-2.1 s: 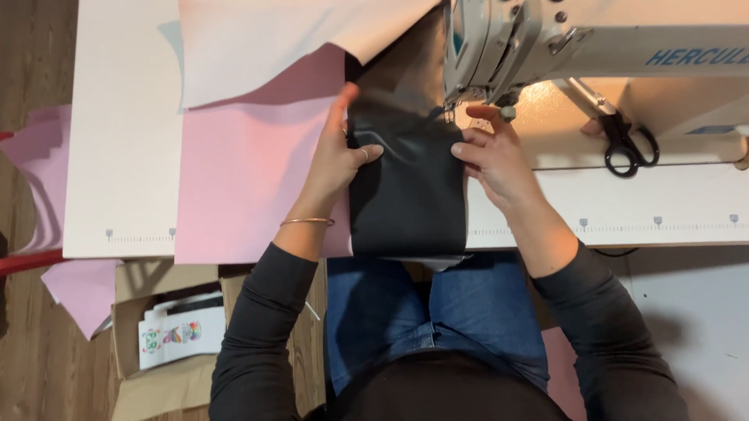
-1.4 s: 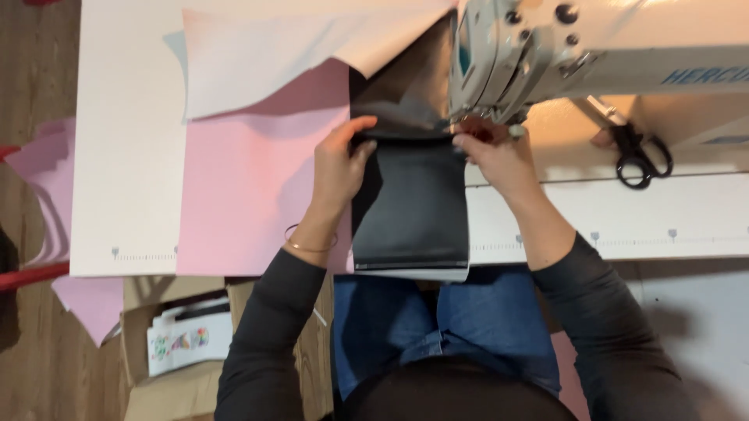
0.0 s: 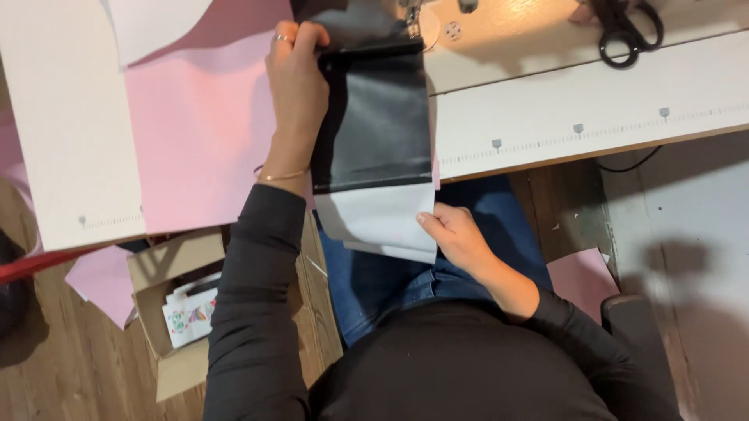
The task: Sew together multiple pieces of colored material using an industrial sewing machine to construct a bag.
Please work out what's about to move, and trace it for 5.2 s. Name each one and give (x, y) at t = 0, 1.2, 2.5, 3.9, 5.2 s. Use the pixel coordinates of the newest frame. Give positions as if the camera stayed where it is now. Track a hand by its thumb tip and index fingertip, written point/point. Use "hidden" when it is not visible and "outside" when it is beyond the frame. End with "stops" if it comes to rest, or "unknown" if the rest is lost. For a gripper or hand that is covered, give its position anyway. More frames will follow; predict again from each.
pink, black and white sewn bag panels: (322, 94) (310, 96) (300, 79) (300, 83) (291, 38)
left hand: (316, 52)/(326, 43) (306, 69)/(316, 47) (378, 63)/(388, 46) (404, 106)/(410, 67) (400, 70)/(398, 22)
right hand: (422, 216)/(425, 231) (427, 218)/(426, 209) (426, 214)/(395, 180) (416, 233)/(401, 193) (399, 184)/(386, 143)

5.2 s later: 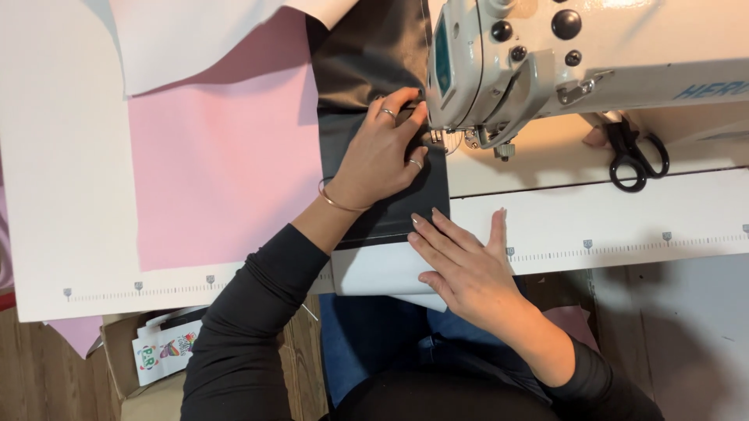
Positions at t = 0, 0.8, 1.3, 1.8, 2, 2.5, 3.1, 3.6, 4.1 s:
pink, black and white sewn bag panels: (316, 117) (318, 95) (314, 98) (316, 96) (311, 82) (307, 78) (312, 65) (308, 62) (307, 57)
left hand: (423, 150)/(425, 106) (433, 124)/(425, 77) (399, 220)/(386, 159) (401, 223)/(392, 161) (402, 220)/(413, 177) (399, 233)/(408, 193) (400, 210)/(412, 180) (395, 193)/(419, 165) (401, 190)/(425, 160)
right hand: (418, 275)/(408, 233) (419, 239)/(416, 196) (422, 264)/(423, 220) (424, 267)/(427, 222) (495, 163)/(480, 155) (514, 17)/outside (412, 31)/outside (403, 19)/(425, 22) (395, 13)/(423, 22)

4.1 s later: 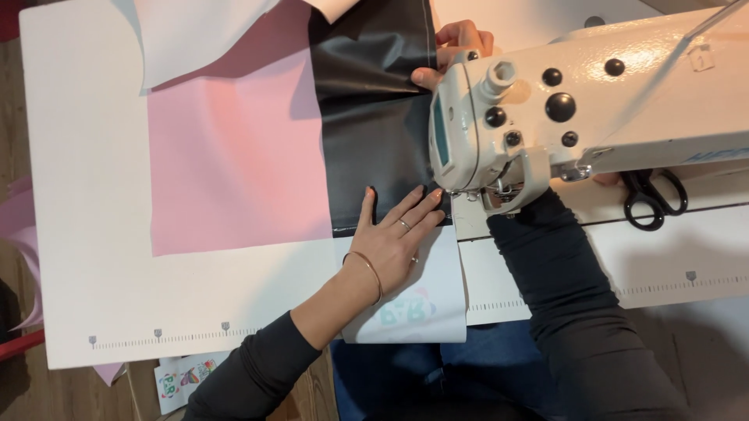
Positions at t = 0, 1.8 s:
left hand: (415, 240)/(439, 210) (458, 244)/(443, 195)
right hand: (405, 73)/(434, 79) outside

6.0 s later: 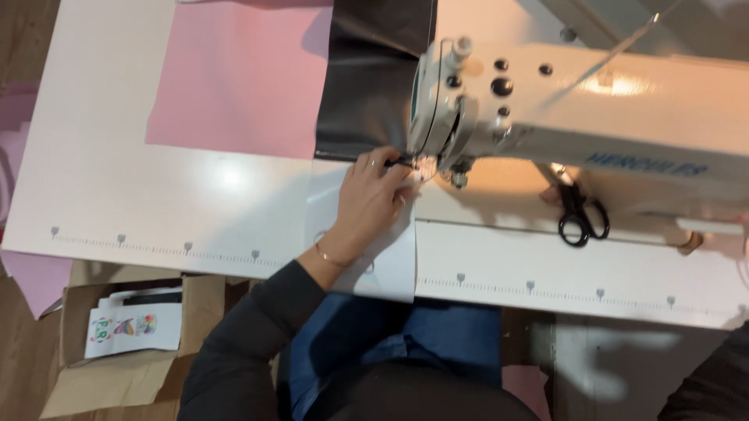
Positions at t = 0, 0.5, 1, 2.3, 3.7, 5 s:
pink, black and white sewn bag panels: (325, 80) (327, 75) (320, 80) (320, 85) (325, 61) (267, 175)
black-handled scissors: (570, 199) (578, 199) (540, 199) (520, 172) (568, 194) (568, 194)
left hand: (410, 195)/(407, 174) (411, 165)/(409, 162) (400, 168)/(403, 168) (399, 181)/(400, 183) (339, 127)/(315, 82) (379, 233)/(378, 253)

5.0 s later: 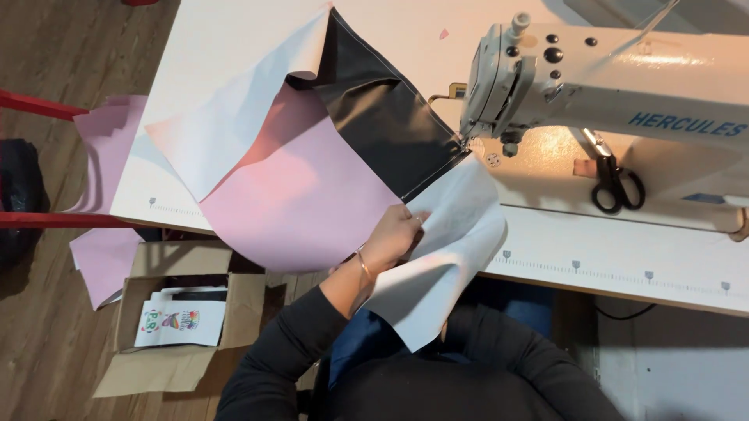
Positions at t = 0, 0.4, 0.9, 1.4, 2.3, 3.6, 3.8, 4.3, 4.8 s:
pink, black and white sewn bag panels: (334, 158) (332, 194) (358, 202) (356, 205) (350, 208) (354, 214) (350, 215) (369, 211) (371, 215)
left hand: (426, 216)/(424, 234) (404, 201)/(399, 190) (380, 149)/(384, 130) (387, 162)/(382, 136) (393, 153)/(368, 102) (429, 251)/(434, 238) (391, 233)/(401, 208) (435, 224)/(452, 161) (411, 266)/(426, 258)
right hand: (387, 257)/(382, 269) (377, 299)/(385, 321) (463, 298)/(462, 324) (580, 303)/(484, 300) (411, 303)/(413, 324) (476, 210)/(469, 162) (465, 221)/(458, 184) (482, 189)/(474, 158) (481, 167)/(478, 151)

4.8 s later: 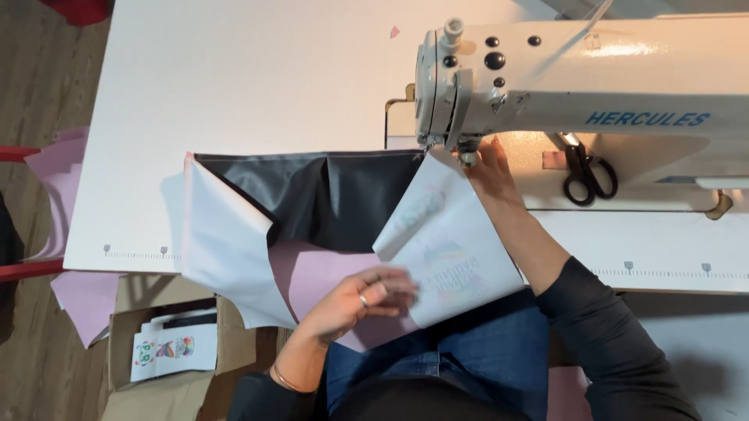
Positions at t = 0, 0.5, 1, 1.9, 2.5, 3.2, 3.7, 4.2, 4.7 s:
pink, black and white sewn bag panels: (339, 234) (338, 235) (342, 235) (332, 201) (317, 181) (334, 214) (349, 234) (322, 231) (331, 225)
black-handled scissors: (578, 161) (578, 161) (578, 161) (578, 161) (578, 161) (578, 161) (578, 161) (578, 161) (589, 185)
left hand: (386, 284)/(403, 271) (315, 248)/(309, 243) (347, 217)/(343, 204) (348, 119)/(338, 114) (364, 107)/(361, 83) (386, 230)/(404, 213) (398, 202)/(420, 192) (423, 184)/(426, 170) (432, 173)/(416, 166)
right hand: (448, 170)/(445, 152) (467, 182)/(451, 155) (473, 172)/(464, 150) (445, 186)/(440, 165) (439, 181)/(437, 160) (456, 177)/(476, 173) (469, 167)/(484, 194) (462, 297)/(457, 295) (606, 211)/(608, 184)

